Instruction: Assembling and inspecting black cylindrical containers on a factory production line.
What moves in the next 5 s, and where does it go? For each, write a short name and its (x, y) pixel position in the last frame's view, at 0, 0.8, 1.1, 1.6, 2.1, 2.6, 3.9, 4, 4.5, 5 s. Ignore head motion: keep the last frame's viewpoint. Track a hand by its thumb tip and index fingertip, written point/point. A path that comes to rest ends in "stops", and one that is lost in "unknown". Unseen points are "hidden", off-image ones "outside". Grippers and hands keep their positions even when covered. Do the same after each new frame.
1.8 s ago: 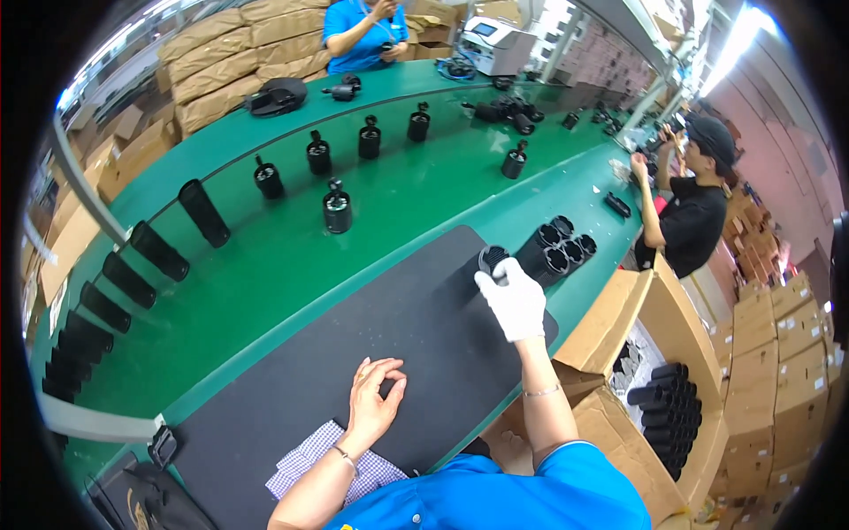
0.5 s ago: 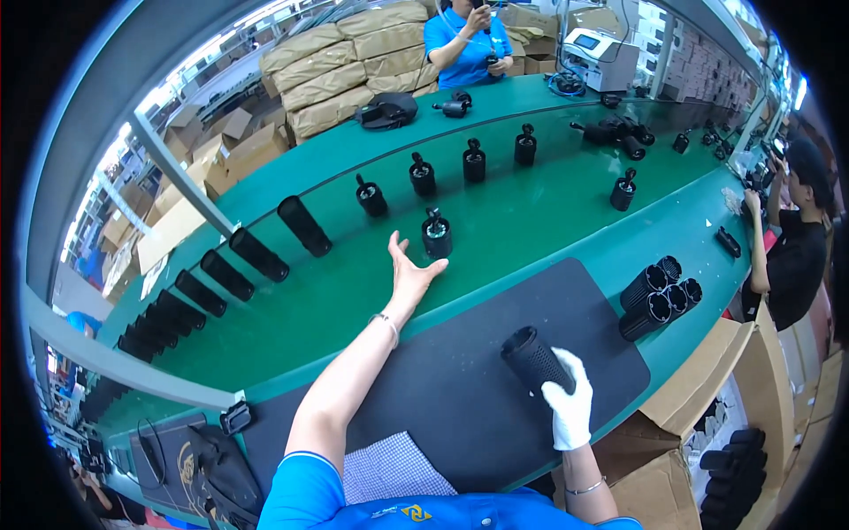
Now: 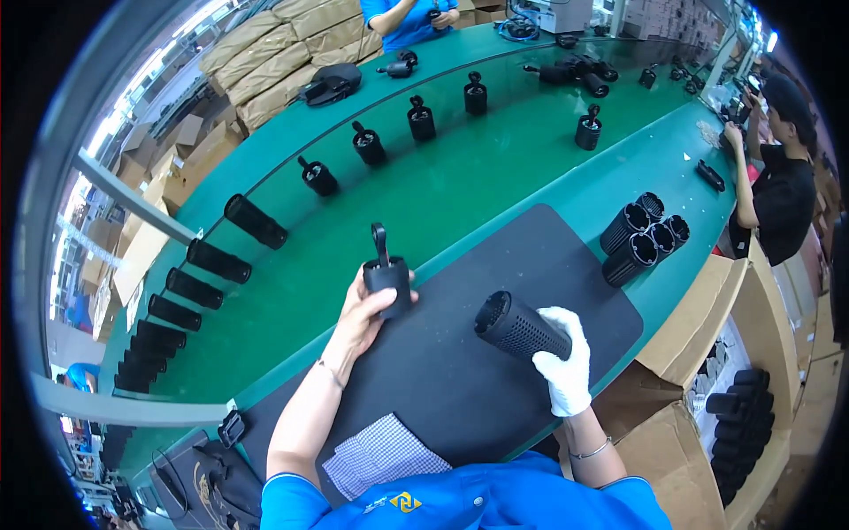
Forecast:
black perforated tube: (521, 330) (439, 433) (426, 438) (353, 447) (352, 445) (288, 280) (200, 290) stops
black cylindrical base with wired cap: (387, 285) (407, 394) (409, 399) (385, 399) (390, 406) (327, 294) (238, 306) stops
black perforated tube: (629, 260) (629, 260) (629, 260) (629, 260) (629, 260) (629, 260) (629, 260) (633, 260) (567, 311) (533, 337)
black cylindrical base with wired cap: (318, 176) (318, 176) (318, 176) (318, 176) (318, 176) (318, 176) (328, 214) (354, 252) (402, 330) (413, 345)
left hand: (393, 295)/(388, 264) (437, 412)/(433, 349) (435, 411)/(433, 353) (436, 404)/(418, 344) (436, 401)/(419, 350) (364, 302)/(346, 276) (304, 222)/(297, 197) (323, 258)/(313, 224) (405, 355)/(358, 295) (434, 364)/(404, 304)
right hand: (526, 358)/(543, 314) (515, 380)/(522, 330) (511, 374)/(518, 333) (488, 338)/(488, 311) (484, 330)/(484, 317) (476, 326)/(469, 268) (591, 317)/(599, 306) (617, 293)/(621, 299) (549, 323)/(583, 282) (529, 365)/(551, 314)

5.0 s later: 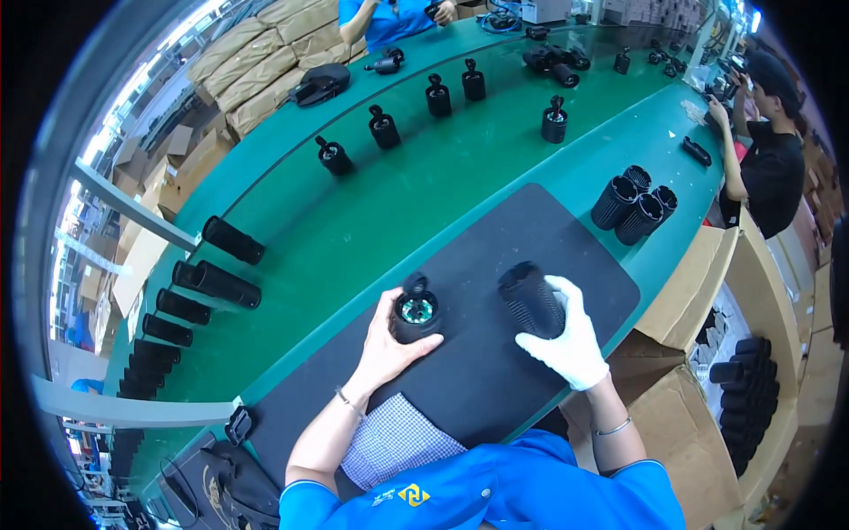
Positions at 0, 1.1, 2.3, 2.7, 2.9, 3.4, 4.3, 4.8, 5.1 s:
black perforated tube: (532, 301) (485, 327) (232, 214) (238, 221) stops
black cylindrical base with wired cap: (417, 315) (423, 361) (257, 232) (266, 239) stops
black perforated tube: (613, 203) (613, 203) (613, 203) (613, 203) (613, 203) (617, 203) (563, 259) (532, 278) (501, 296)
black cylindrical base with wired cap: (334, 158) (334, 158) (334, 158) (334, 158) (317, 176) (421, 272) (411, 298) (422, 318) (433, 325)
left hand: (437, 338)/(404, 282) (454, 394)/(450, 330) (284, 232)/(259, 230) (340, 204)/(303, 190) (346, 153)/(326, 136) (369, 259)/(362, 227) (414, 330)/(397, 281) (441, 356)/(433, 298) (458, 365)/(446, 305)
right hand: (530, 332)/(548, 282) (511, 303)/(512, 289) (519, 313)/(518, 294) (521, 316)/(522, 298) (505, 317)/(504, 297) (608, 223)/(624, 205) (561, 292)/(563, 244) (547, 292)/(549, 257) (526, 279)/(522, 269)

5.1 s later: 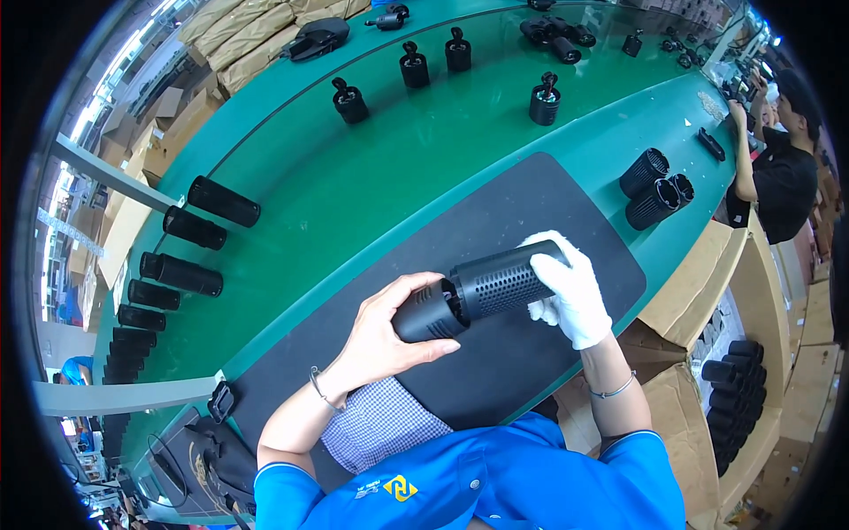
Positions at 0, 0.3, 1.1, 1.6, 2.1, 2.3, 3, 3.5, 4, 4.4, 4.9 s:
black perforated tube: (507, 280) (496, 285) (389, 196) (259, 152) (237, 169) stops
black cylindrical base with wired cap: (428, 313) (425, 314) (386, 239) (281, 173) (268, 189) stops
black perforated tube: (653, 204) (653, 204) (653, 204) (653, 204) (653, 204) (653, 204) (603, 239) (530, 276) (530, 297) (514, 308) (494, 285)
black cylindrical base with wired cap: (350, 103) (350, 103) (350, 103) (350, 103) (330, 116) (348, 123) (430, 268) (408, 279) (408, 302) (415, 325) (410, 316)
left hand: (451, 349)/(442, 282) (450, 346)/(441, 280) (408, 260)/(386, 214) (301, 185)/(267, 177) (322, 94)/(308, 103) (323, 116)/(326, 108) (423, 280)/(402, 221) (420, 311)/(400, 255) (430, 343)/(423, 275) (436, 369)/(439, 294) (443, 355)/(444, 293)
right hand: (534, 261)/(528, 248) (522, 261)/(523, 256) (490, 251)/(484, 211) (509, 276)/(512, 256) (499, 277)/(501, 260) (510, 273)/(511, 247) (578, 249)/(615, 218) (513, 315)/(546, 259) (524, 333)/(547, 266) (524, 329)/(531, 267) (500, 297)/(514, 250)

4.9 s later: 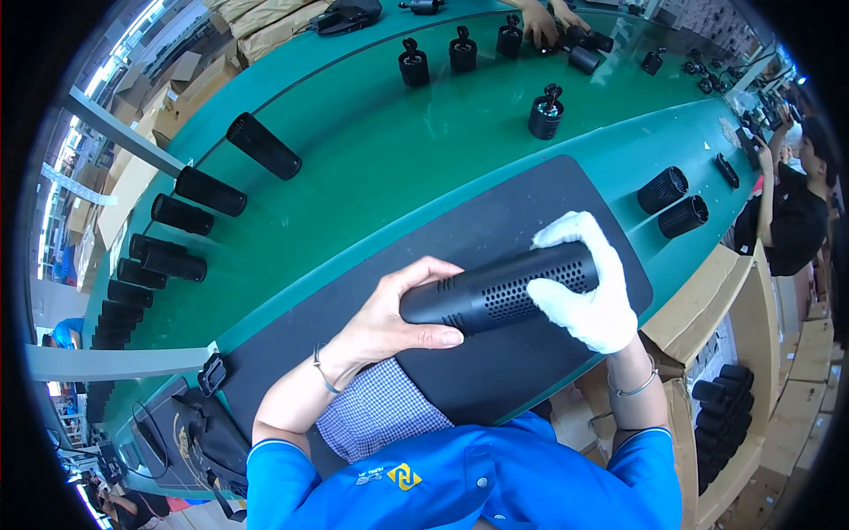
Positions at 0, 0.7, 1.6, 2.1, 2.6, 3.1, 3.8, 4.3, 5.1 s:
black perforated tube: (531, 282) (317, 91) (288, 117) stops
black cylindrical base with wired cap: (435, 305) (328, 118) (323, 140) stops
black perforated tube: (662, 189) (662, 189) (662, 189) (661, 197) (576, 248) (576, 262) (575, 283) (571, 250) (295, 104)
black cylindrical base with wired cap: (414, 68) (414, 68) (398, 78) (471, 243) (458, 252) (463, 261) (476, 295) (485, 283) (309, 130)
left hand: (460, 347)/(465, 284) (353, 139)/(329, 119) (403, 64)/(385, 58) (464, 225)/(477, 212) (471, 283)/(446, 205) (469, 295)/(464, 229) (488, 340)/(500, 267) (506, 324)/(510, 251) (333, 131)/(317, 122)
right hand: (526, 295)/(546, 249) (542, 283)/(556, 242) (546, 281)/(561, 247) (654, 212)/(668, 204) (554, 273)/(599, 231) (556, 297)/(592, 250) (569, 304)/(579, 257) (562, 254)/(566, 217) (629, 272)/(646, 242)

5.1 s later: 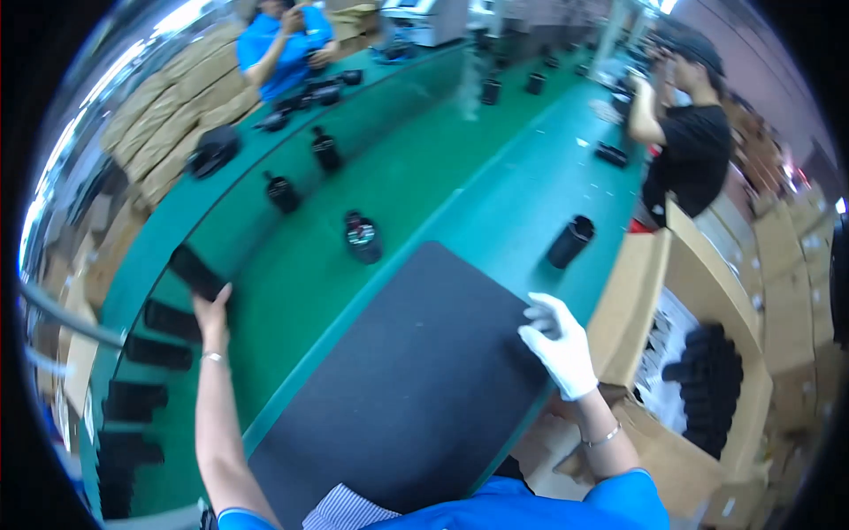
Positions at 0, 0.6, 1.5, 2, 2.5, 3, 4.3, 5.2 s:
black perforated tube: (192, 268) (182, 306) stops
black cylindrical base with wired cap: (212, 288) (215, 326) stops
black perforated tube: (570, 241) (573, 269) (472, 341) (479, 391) (458, 422) (441, 440) (349, 340) (203, 280)
black cylindrical base with wired cap: (362, 240) (362, 240) (327, 381) (356, 433) (363, 447) (373, 457) (332, 375) (234, 303)
left hand: (233, 283)/(218, 276) (301, 310)/(262, 284) (316, 377)/(335, 349) (336, 429)/(372, 397) (405, 462)/(374, 401) (409, 461)/(391, 413) (370, 384)/(345, 339) (363, 415)/(334, 366)
right hand: (530, 335)/(539, 296) (559, 277)/(580, 245) (478, 362)/(491, 318) (480, 420)/(501, 365) (484, 444)/(490, 375) (483, 453)/(467, 399) (436, 417)/(428, 336) (431, 414)/(429, 400)

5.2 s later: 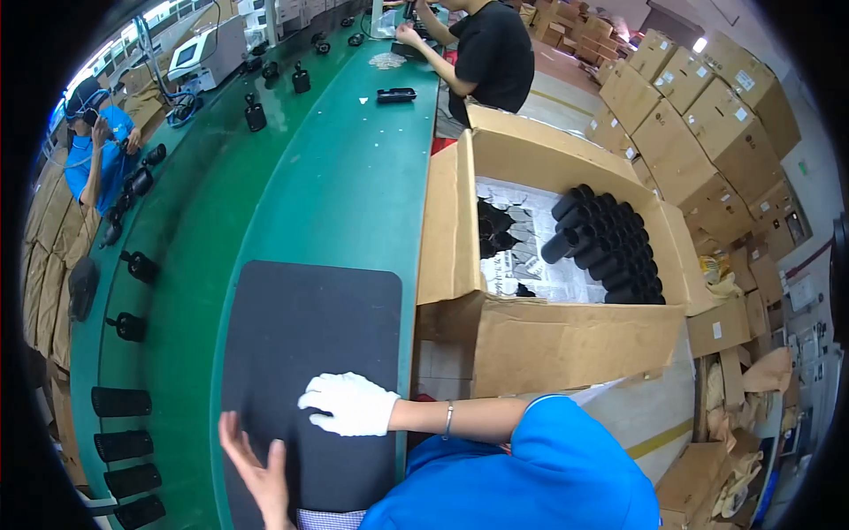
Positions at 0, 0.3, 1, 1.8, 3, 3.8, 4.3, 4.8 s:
bunch of black perforated tubes: (570, 228) (570, 228) (570, 228) (576, 233) (575, 234) (581, 231) (369, 176) (318, 223)
left hand: (270, 446)/(223, 418) (298, 450)/(276, 425) (285, 445)/(275, 430) unknown
right hand: (317, 415)/(310, 403) (349, 389)/(335, 374) (571, 247)/(576, 257) (588, 248)/(586, 217) (587, 241)/(585, 230) (597, 213)/(593, 195) (403, 158)/(386, 140) (332, 217)/(319, 213)

